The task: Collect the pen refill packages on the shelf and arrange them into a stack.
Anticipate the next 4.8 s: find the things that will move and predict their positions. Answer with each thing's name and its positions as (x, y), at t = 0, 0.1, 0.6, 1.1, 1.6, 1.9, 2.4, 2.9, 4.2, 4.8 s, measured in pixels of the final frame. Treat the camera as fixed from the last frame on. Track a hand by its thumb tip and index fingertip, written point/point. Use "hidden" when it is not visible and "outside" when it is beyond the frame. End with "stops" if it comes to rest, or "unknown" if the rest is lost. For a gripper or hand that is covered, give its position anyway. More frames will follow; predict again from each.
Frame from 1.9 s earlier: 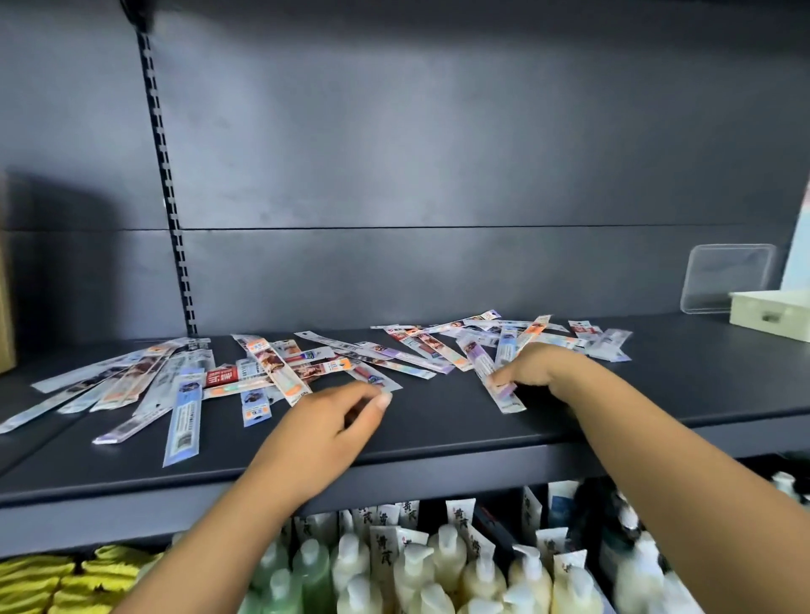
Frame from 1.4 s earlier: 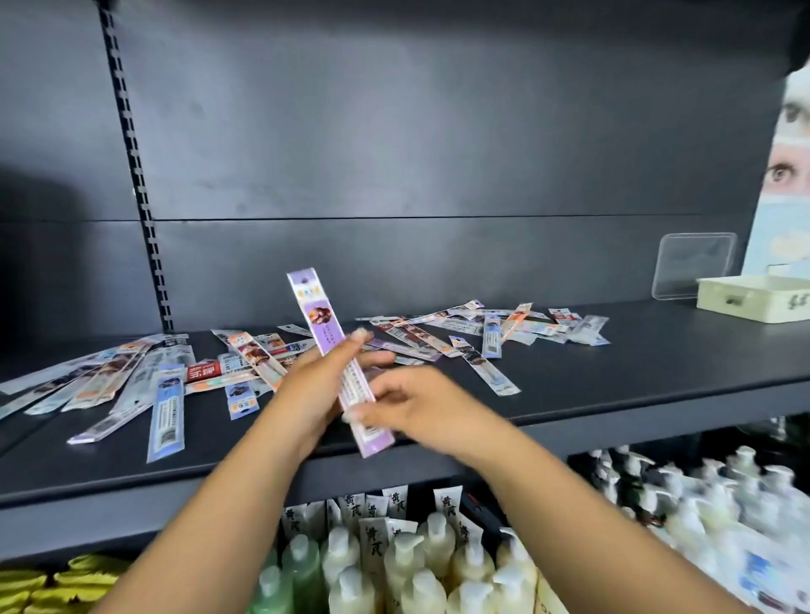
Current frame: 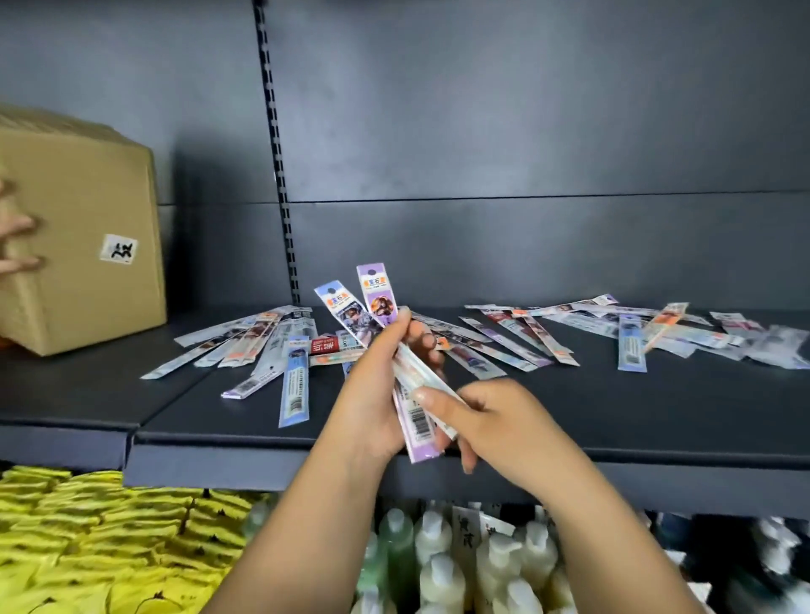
stack of colorful pen refill packages: (397, 363) (365, 360) (170, 321) (285, 269) (279, 281) (290, 289) (289, 273) (251, 249) (246, 259) (246, 262)
pair of red and orange refill packages: (369, 343) (369, 343) (369, 343) (414, 334) (433, 309) (458, 230) (366, 274) (271, 263) hidden hidden
orange pen refill package: (350, 347) (350, 347) (350, 347) (350, 347) (350, 347) (350, 347) (353, 336) (355, 327) hidden (397, 257)
orange pen refill package: hidden hidden hidden hidden hidden hidden hidden hidden (305, 291) (386, 233)
left hand: (413, 309)/(425, 335) (371, 301)/(382, 325) (192, 273)/(194, 305) (306, 231)/(313, 261) (312, 259)/(284, 284) (316, 267)/(325, 287) (312, 257)/(338, 268) (270, 215)/(273, 236) (247, 211)/(252, 228) (264, 226)/(271, 242)
right hand: (410, 386)/(437, 448) (404, 378)/(428, 435) (303, 345)/(354, 333) (372, 330)/(395, 337) (396, 313)/(415, 323) (430, 229)/(430, 231) (355, 236)/(344, 273) (343, 289)/(345, 302) (306, 286)/(293, 299) (392, 236)/(375, 246)

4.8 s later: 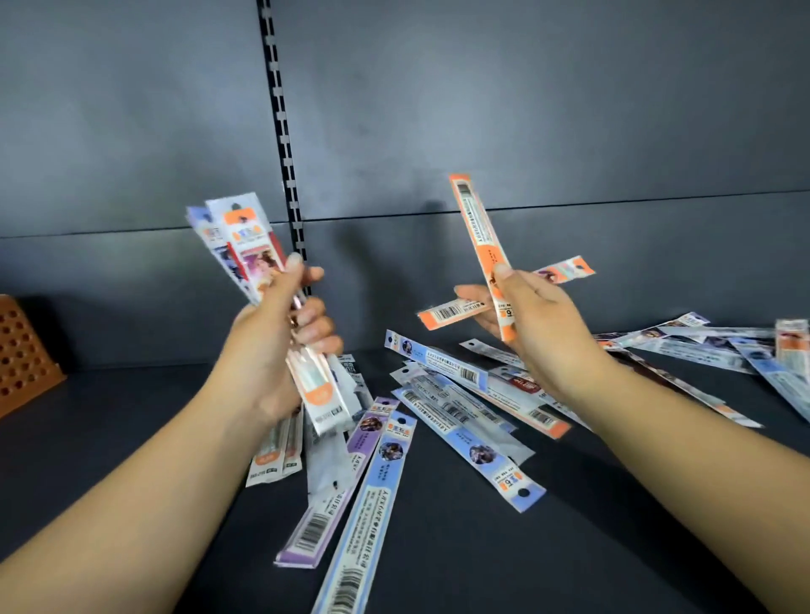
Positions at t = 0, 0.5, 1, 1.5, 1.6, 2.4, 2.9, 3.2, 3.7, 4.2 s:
stack of colorful pen refill packages: (281, 314) (356, 364) (283, 334) (363, 383) (366, 385) (347, 353) (358, 332) (397, 338) (332, 320) (333, 320)
orange pen refill package: (506, 292) (450, 274) (335, 252) (445, 327) (445, 331) (511, 250) (362, 323) hidden hidden hidden
orange pen refill package: (485, 257) (441, 237) (492, 329) (486, 329) (482, 337) (519, 311) (375, 341) (407, 344) (345, 325) (344, 327)
bunch of blue and white refill packages: (464, 437) (464, 437) (464, 437) (464, 437) (464, 437) (464, 437) (464, 437) (464, 437) (464, 437) (480, 425)
left hand: (304, 258)/(320, 281) (415, 344)/(424, 349) (333, 287)/(343, 281) (432, 394)/(440, 381) (436, 400)/(441, 384) (388, 302)/(409, 333) (421, 356)/(415, 335) (446, 391)/(447, 366) (381, 338)/(382, 340) (376, 338)/(385, 348)
right hand: (491, 262)/(470, 278) (452, 261)/(421, 279) (533, 313)/(536, 308) (502, 272)/(510, 268) (501, 274)/(510, 273) (552, 207)/(544, 225) (377, 257)/(384, 222) (342, 300)/(346, 293) (417, 367)/(440, 353) (436, 408)/(456, 357)

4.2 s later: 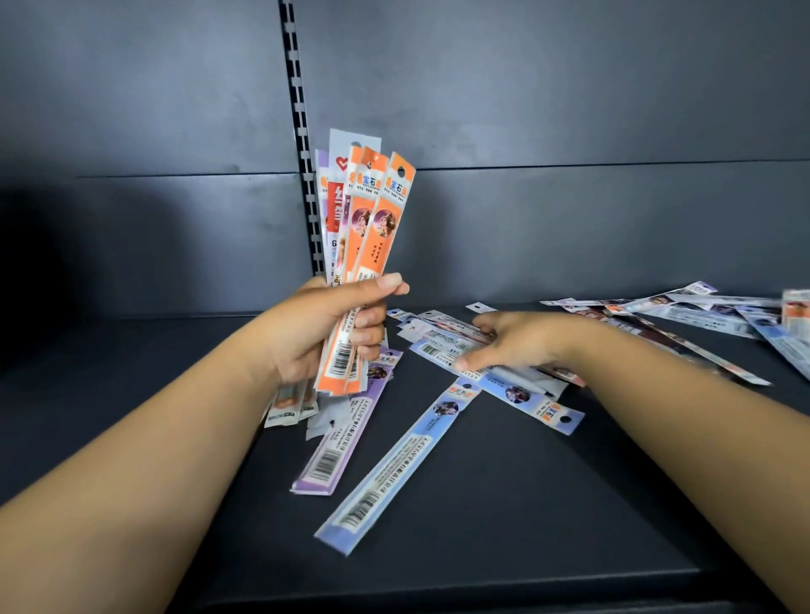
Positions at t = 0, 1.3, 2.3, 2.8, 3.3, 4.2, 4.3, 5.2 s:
stack of colorful pen refill packages: (356, 266) (371, 273) (375, 276) (362, 273) (344, 263) (387, 271) (422, 293) (445, 296)
orange pen refill package: (366, 273) (381, 283) (386, 282) (373, 277) hidden hidden hidden hidden
bunch of blue and white refill packages: (494, 377) (473, 268) (463, 281) (507, 241) (514, 170) (423, 250) (458, 279) hidden
left hand: (398, 285)/(407, 296) (430, 294)/(427, 280) (427, 297)/(439, 286) (419, 297)/(419, 276) (395, 274)/(403, 251) (429, 308)/(433, 276) (459, 351)/(465, 307) (498, 369)/(496, 352)
right hand: (449, 363)/(467, 316) (458, 218)/(438, 241) (441, 227)/(415, 235) (509, 174)/(469, 201) (493, 187)/(500, 171) (442, 213)/(419, 206) (427, 224)/(396, 233) (408, 274)/(384, 241)

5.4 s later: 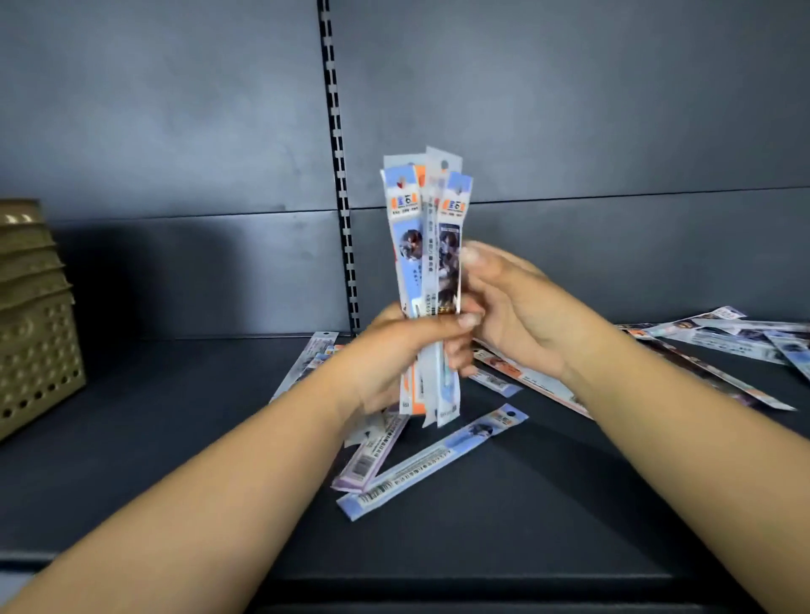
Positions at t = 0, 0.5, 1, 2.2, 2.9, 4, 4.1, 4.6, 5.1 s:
stack of colorful pen refill packages: (428, 289) (269, 327) (207, 322) (303, 264) (325, 286) (407, 320) (409, 325) (406, 312) (436, 325)
bunch of blue and clear refill packages: (311, 384) (311, 384) (307, 399) (422, 396) (470, 297) (405, 319) (401, 328) hidden hidden
left hand: (481, 330)/(477, 326) (312, 346)/(316, 341) (250, 318)/(240, 334) (343, 268)/(328, 288) (359, 296)/(349, 305) (411, 345)/(450, 351) (433, 370)/(441, 359) (433, 373)/(446, 349) (472, 397)/(482, 348)
right hand: (435, 268)/(417, 263) (393, 404)/(392, 368) (304, 353)/(359, 354) (390, 382)/(435, 396) (439, 280)/(456, 253) (373, 279)/(373, 271) (361, 299)/(378, 254) (383, 255)/(498, 137) (397, 265)/(404, 260)

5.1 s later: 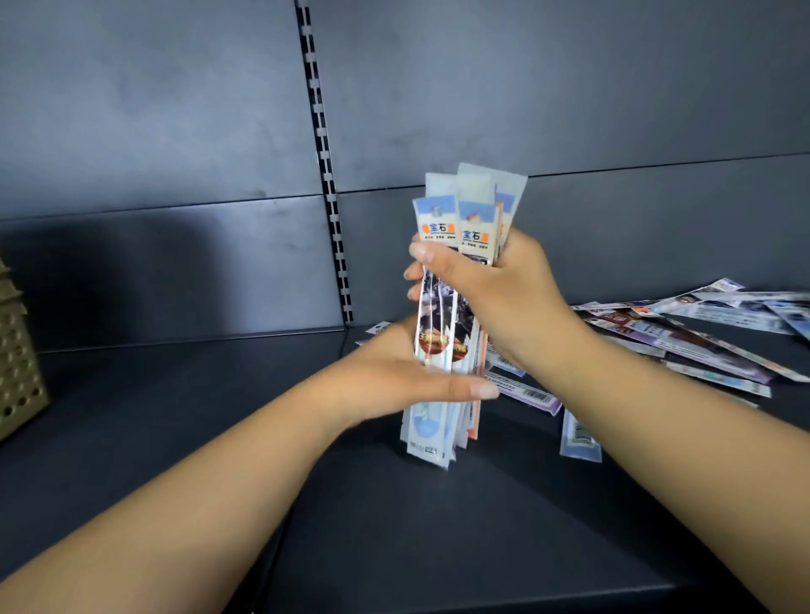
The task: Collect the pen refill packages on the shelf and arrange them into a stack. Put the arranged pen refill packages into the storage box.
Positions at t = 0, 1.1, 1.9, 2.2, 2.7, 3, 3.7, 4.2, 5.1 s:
stack of colorful pen refill packages: (453, 317) outside outside outside outside outside outside stops
left hand: (498, 394)/(501, 338) outside outside outside outside outside outside outside outside
right hand: (405, 251)/(415, 244) outside outside outside outside outside outside outside outside

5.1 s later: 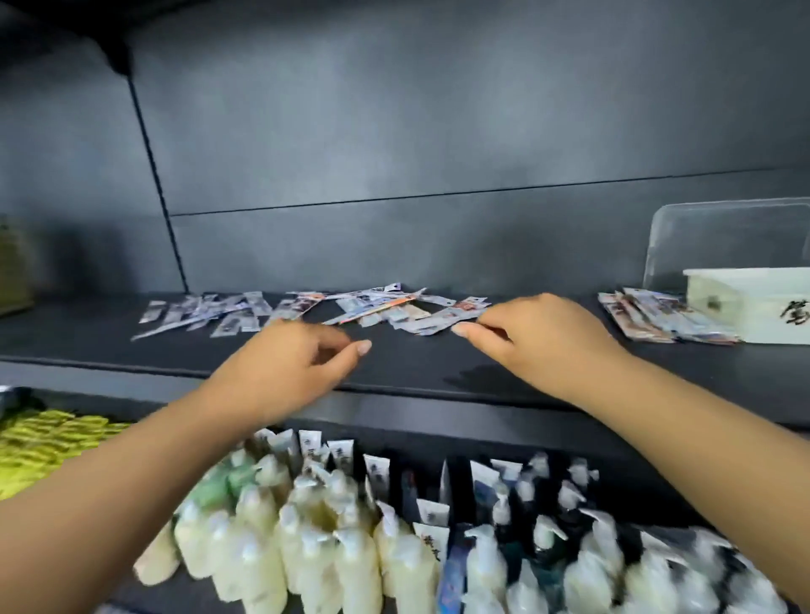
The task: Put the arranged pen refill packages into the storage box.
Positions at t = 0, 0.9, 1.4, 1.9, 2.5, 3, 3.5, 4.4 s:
bundle of purple, blue and black refill packages: (221, 314) (221, 314) (221, 314) (227, 312) (234, 319) (226, 287) (155, 278) (124, 268)
white and purple pen refill package: (152, 311) (152, 311) (152, 311) (152, 311) (139, 306) (125, 302) hidden hidden
left hand: (367, 344)/(344, 363) (130, 329)/(106, 347) (126, 300)/(123, 312) (154, 306)/(182, 299) (149, 291)/(149, 302) (140, 280)/(142, 292) (96, 248)/(126, 248) (85, 246)/(96, 241)
right hand: (450, 314)/(501, 348) (173, 284)/(208, 308) (166, 308)/(200, 319) (180, 288)/(206, 301) (179, 308)/(213, 303) (180, 274)/(193, 274) (108, 260)/(116, 251) (80, 270)/(99, 288)

